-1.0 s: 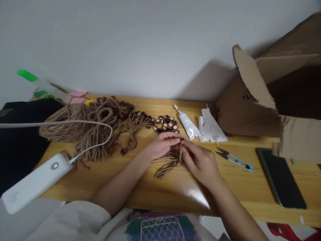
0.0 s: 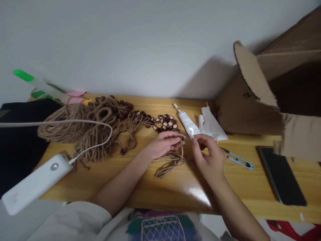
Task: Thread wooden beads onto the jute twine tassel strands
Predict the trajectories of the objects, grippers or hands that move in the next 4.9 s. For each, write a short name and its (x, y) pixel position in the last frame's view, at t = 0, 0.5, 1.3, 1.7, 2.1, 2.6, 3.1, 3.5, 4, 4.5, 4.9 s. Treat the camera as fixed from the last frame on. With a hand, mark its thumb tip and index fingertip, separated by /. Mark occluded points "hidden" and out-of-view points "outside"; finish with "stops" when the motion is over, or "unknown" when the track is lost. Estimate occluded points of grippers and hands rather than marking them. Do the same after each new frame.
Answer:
right hand: (195, 141)/(194, 137) (190, 134)/(197, 121) (191, 134)/(195, 127) (198, 133)/(198, 125) (196, 135)/(197, 126) (192, 135)/(197, 125) (191, 137)/(194, 130) (184, 147)/(183, 153) (180, 151)/(180, 156) (179, 153)/(180, 159) (178, 155)/(178, 160)

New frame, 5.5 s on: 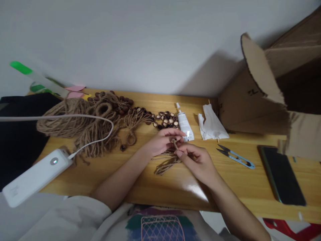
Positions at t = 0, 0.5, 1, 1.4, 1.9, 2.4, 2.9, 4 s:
left hand: (183, 139)/(183, 136) (183, 135)/(184, 137) (182, 131)/(181, 140) (184, 134)/(183, 142) (183, 135)/(185, 142) (184, 137)/(186, 144) (186, 141)/(188, 145) (186, 140)/(188, 144)
right hand: (177, 151)/(178, 158) (178, 150)/(184, 159) (178, 150)/(184, 159) (179, 147)/(176, 155) stops

